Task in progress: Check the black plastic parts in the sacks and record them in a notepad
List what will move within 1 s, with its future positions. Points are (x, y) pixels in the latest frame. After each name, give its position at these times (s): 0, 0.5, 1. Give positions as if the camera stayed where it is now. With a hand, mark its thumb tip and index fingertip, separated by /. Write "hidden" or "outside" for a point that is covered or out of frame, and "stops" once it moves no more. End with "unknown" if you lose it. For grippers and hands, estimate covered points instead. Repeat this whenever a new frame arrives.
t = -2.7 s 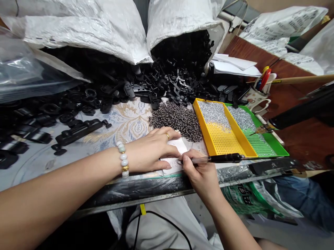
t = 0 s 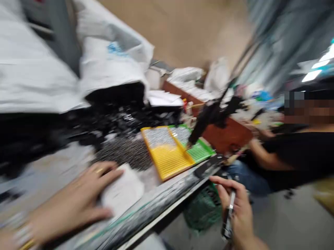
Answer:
black and clear pen: (229, 214) (142, 235) (158, 183)
right hand: (216, 188)/(218, 183) (138, 219)/(128, 217) (139, 184)/(134, 191)

